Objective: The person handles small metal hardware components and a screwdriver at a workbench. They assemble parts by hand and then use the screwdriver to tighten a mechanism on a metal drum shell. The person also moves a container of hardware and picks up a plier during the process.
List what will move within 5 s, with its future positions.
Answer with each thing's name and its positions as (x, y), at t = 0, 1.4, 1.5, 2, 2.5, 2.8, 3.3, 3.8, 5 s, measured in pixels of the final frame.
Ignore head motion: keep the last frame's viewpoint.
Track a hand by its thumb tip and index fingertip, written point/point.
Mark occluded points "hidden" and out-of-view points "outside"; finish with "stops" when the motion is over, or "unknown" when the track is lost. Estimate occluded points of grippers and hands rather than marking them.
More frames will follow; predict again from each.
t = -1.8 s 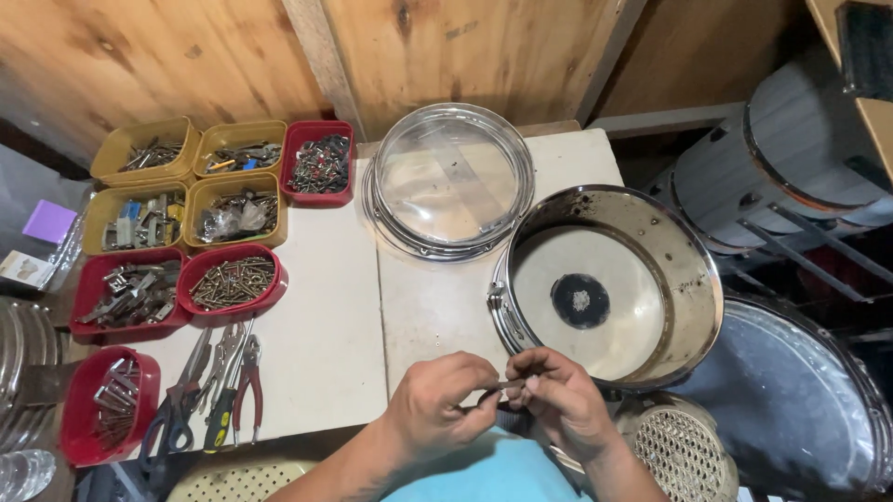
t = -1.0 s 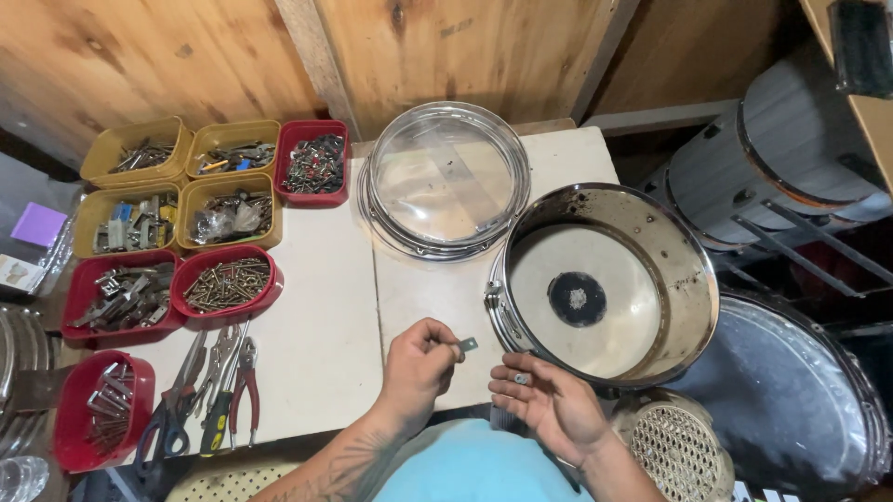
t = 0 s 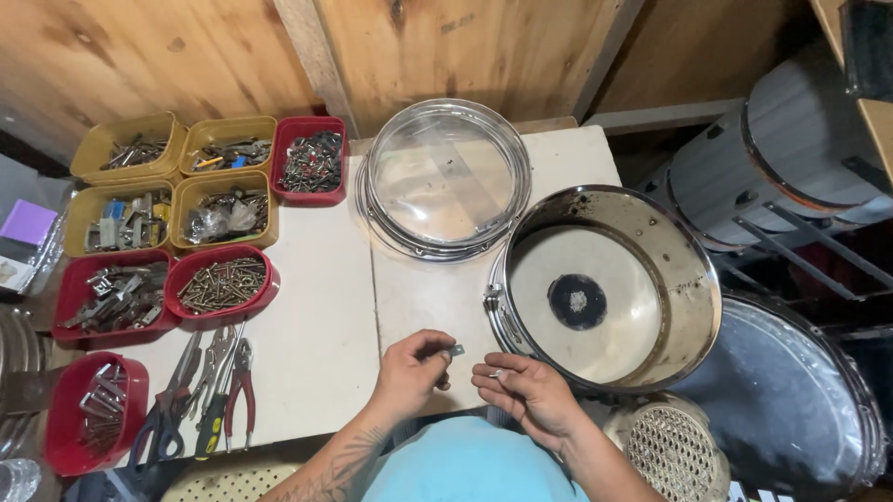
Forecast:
left hand: (446, 354)/(454, 345) (470, 371)/(481, 355) (471, 372)/(480, 353) (468, 371)/(473, 362) (478, 382)/(482, 375) (481, 382)/(486, 374) (480, 383)/(486, 378) (477, 386)/(482, 382) (475, 385)/(472, 385)
right hand: (497, 374)/(485, 361) (479, 359)/(476, 347) (476, 359)/(468, 350) (495, 337)/(467, 343) (492, 341)/(462, 349) (491, 341)/(461, 349) (488, 342)/(460, 353) (483, 343)/(459, 350) (479, 345)/(457, 350)

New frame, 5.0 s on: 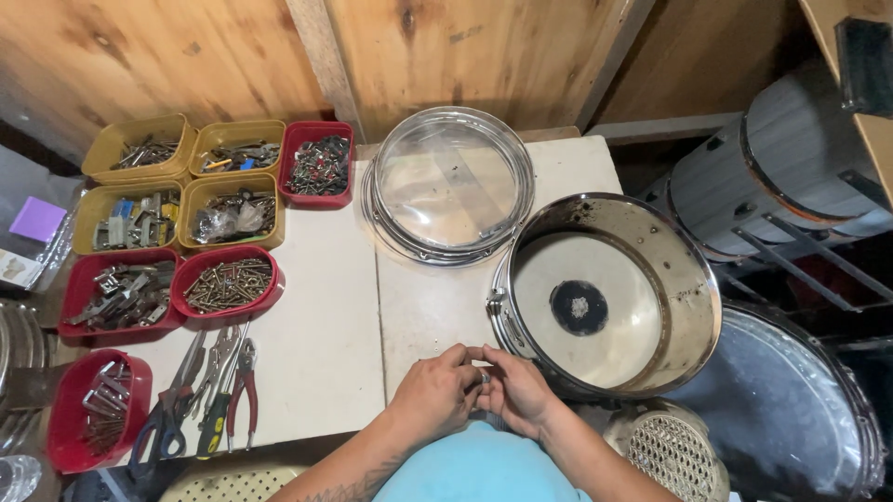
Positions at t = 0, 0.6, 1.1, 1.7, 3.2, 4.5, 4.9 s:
small shiny metal fitting: (484, 376) hidden hidden (423, 398) (470, 370) (506, 365) (490, 366)
left hand: (479, 388)/(476, 388) (479, 382)/(481, 374) (443, 355)/(441, 349) (425, 396)/(424, 393) (467, 378)/(467, 369) (495, 362)/(500, 352) (483, 369)/(482, 346)
right hand: (483, 349)/(461, 353) (483, 332)/(467, 334) (451, 305)/(442, 303) (429, 397)/(428, 393) (479, 379)/(480, 374) (502, 375)/(514, 375) (491, 380)/(498, 374)

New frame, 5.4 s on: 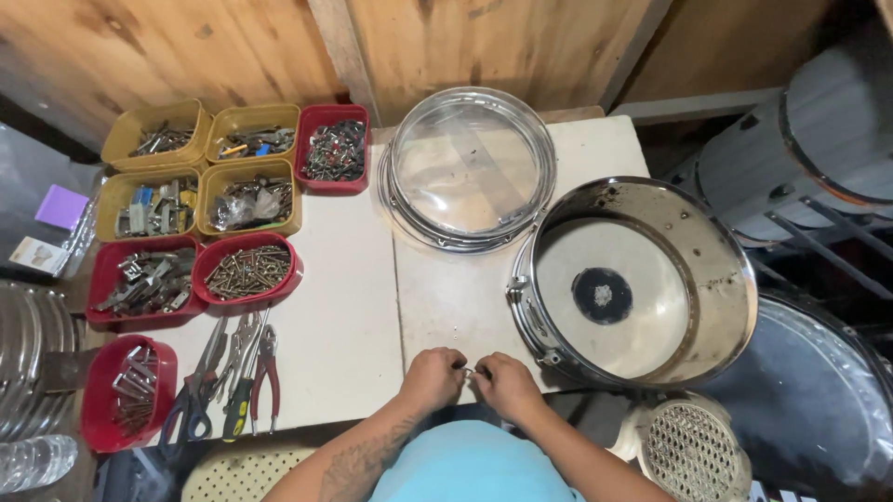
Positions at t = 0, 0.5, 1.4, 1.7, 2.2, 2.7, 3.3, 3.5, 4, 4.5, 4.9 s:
black and yellow screwdriver: (241, 390) (241, 390) (241, 390) (234, 375) (226, 367) (333, 349) (511, 362) (513, 360) (509, 367) (496, 359) (490, 359)
small shiny metal fitting: (469, 372) (452, 357) hidden hidden hidden hidden hidden hidden hidden hidden hidden
left hand: (459, 372)/(464, 364) (445, 362)/(449, 346) (241, 400)/(231, 375) (239, 411)/(225, 393) (226, 394)/(210, 394) (314, 386)/(324, 338) (454, 399)/(476, 360) (452, 397)/(477, 360) (448, 403)/(473, 366) (435, 394)/(462, 358) (446, 387)/(461, 357)
right hand: (474, 376)/(479, 374) (459, 364)/(465, 359) (519, 350)/(528, 340) (547, 329)/(565, 310) (576, 326)/(589, 324) (638, 299)/(643, 312) (664, 295)/(661, 303) (660, 297)/(660, 308) (655, 300)/(657, 316) (643, 306)/(643, 317) (621, 313)/(622, 328)

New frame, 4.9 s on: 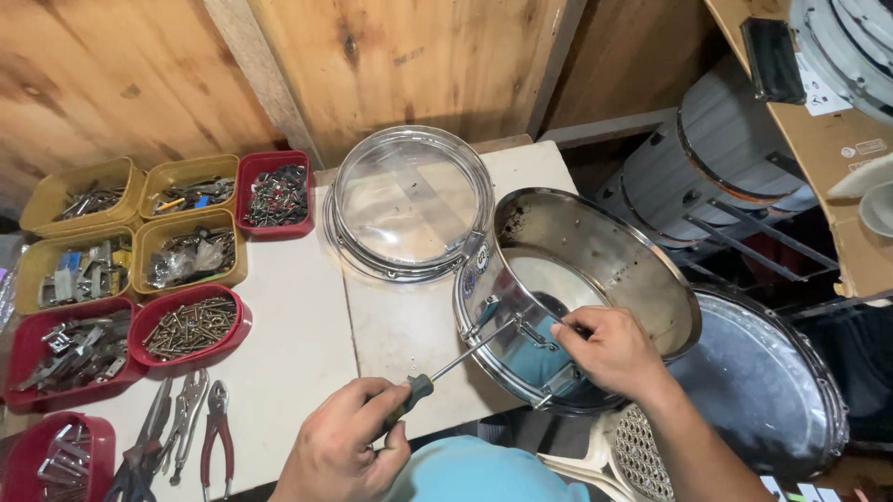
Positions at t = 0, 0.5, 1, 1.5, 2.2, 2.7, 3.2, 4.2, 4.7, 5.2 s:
chrome drum shell: (576, 300) (572, 301) (561, 303) (555, 305) (548, 305) (551, 299) (593, 293) (613, 293) (617, 296) (606, 299)
black and yellow screwdriver: (421, 386) (406, 390) (396, 411) (398, 413) (389, 368) (541, 153) (754, 82) (825, 80) (838, 84) (840, 106)
left hand: (393, 421)/(404, 388) (382, 419)/(385, 387) (387, 431)/(381, 410) (391, 432)/(385, 414) (380, 390)/(362, 357) (576, 165)/(577, 63) (773, 89)/outside (822, 108)/outside (840, 114)/outside (834, 131)/outside
right hand: (556, 326)/(560, 340) (537, 349)/(539, 363) (502, 370)/(512, 368) (488, 372)/(494, 352) (512, 327)/(515, 339) (573, 278)/(558, 264) (649, 266)/(644, 264) (670, 270)/(664, 265) (672, 269)/(681, 280) (668, 268)/(655, 261)

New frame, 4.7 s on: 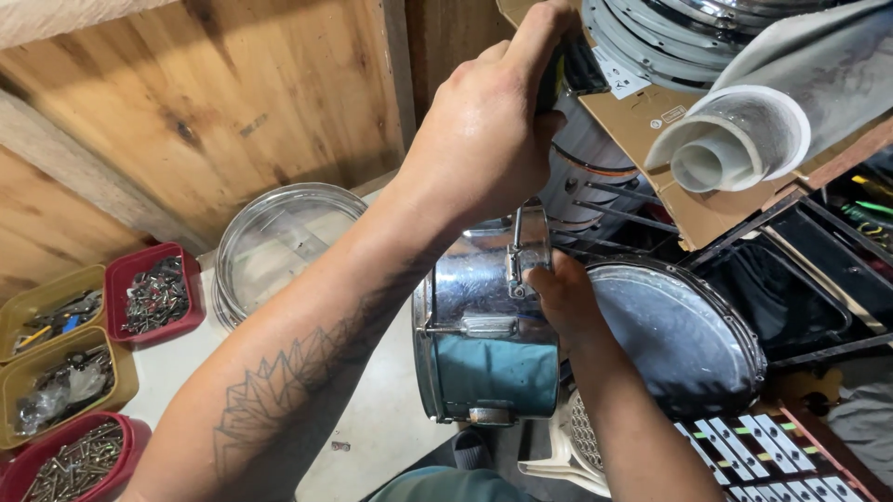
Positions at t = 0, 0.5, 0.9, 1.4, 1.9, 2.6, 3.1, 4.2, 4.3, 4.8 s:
chrome drum shell: (487, 311) (478, 317) (453, 318) (416, 323) (426, 318) (431, 332) (434, 334) (461, 335) (463, 335) (452, 324)
black and yellow screwdriver: (544, 100) (537, 124) (503, 241) (368, 341) (325, 310) (323, 336) (328, 345) (342, 368) (332, 377) (253, 429)
left hand: (546, 129)/(574, 26) (536, 148)/outside (497, 268)/(475, 216) (387, 329)/(377, 322) (340, 330)/(316, 316) (337, 348)/(321, 341) (341, 354)/(323, 361) (360, 373)/(344, 368) (344, 383)/(333, 380) (282, 464)/(289, 430)
right hand: (527, 273)/(537, 281) (522, 274)/(514, 268) (507, 259)/(488, 254) (505, 312)/(543, 285) (510, 349)/(524, 331) (517, 353)/(535, 330) (568, 352)/(567, 350) (557, 347)/(560, 345) (558, 348)/(563, 345) (580, 342)/(580, 337)

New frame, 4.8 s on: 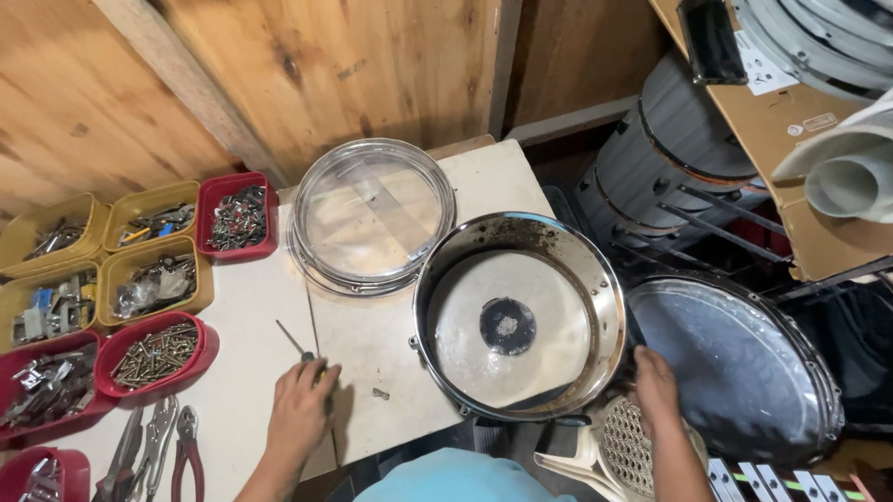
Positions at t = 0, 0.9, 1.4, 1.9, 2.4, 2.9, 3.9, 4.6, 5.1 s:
black and yellow screwdriver: (307, 358) (251, 401) (250, 410) (228, 437) (213, 454) stops
small steel socket wrench: hidden hidden hidden hidden hidden hidden outside (413, 359) (466, 311)
left hand: (326, 396)/(337, 367) (275, 437)/(261, 414) (251, 451)/(244, 431) (230, 474)/(230, 465) outside outside/(36, 485) outside (400, 343)/(379, 347) (437, 314)/(415, 305)
right hand: (639, 350)/(639, 345) (461, 335)/(462, 322) (378, 360)/(376, 345) (338, 382)/(338, 362) (340, 388)/(338, 366) (374, 392)/(374, 370) (365, 410)/(368, 392) (444, 368)/(443, 361) (481, 321)/(477, 332)

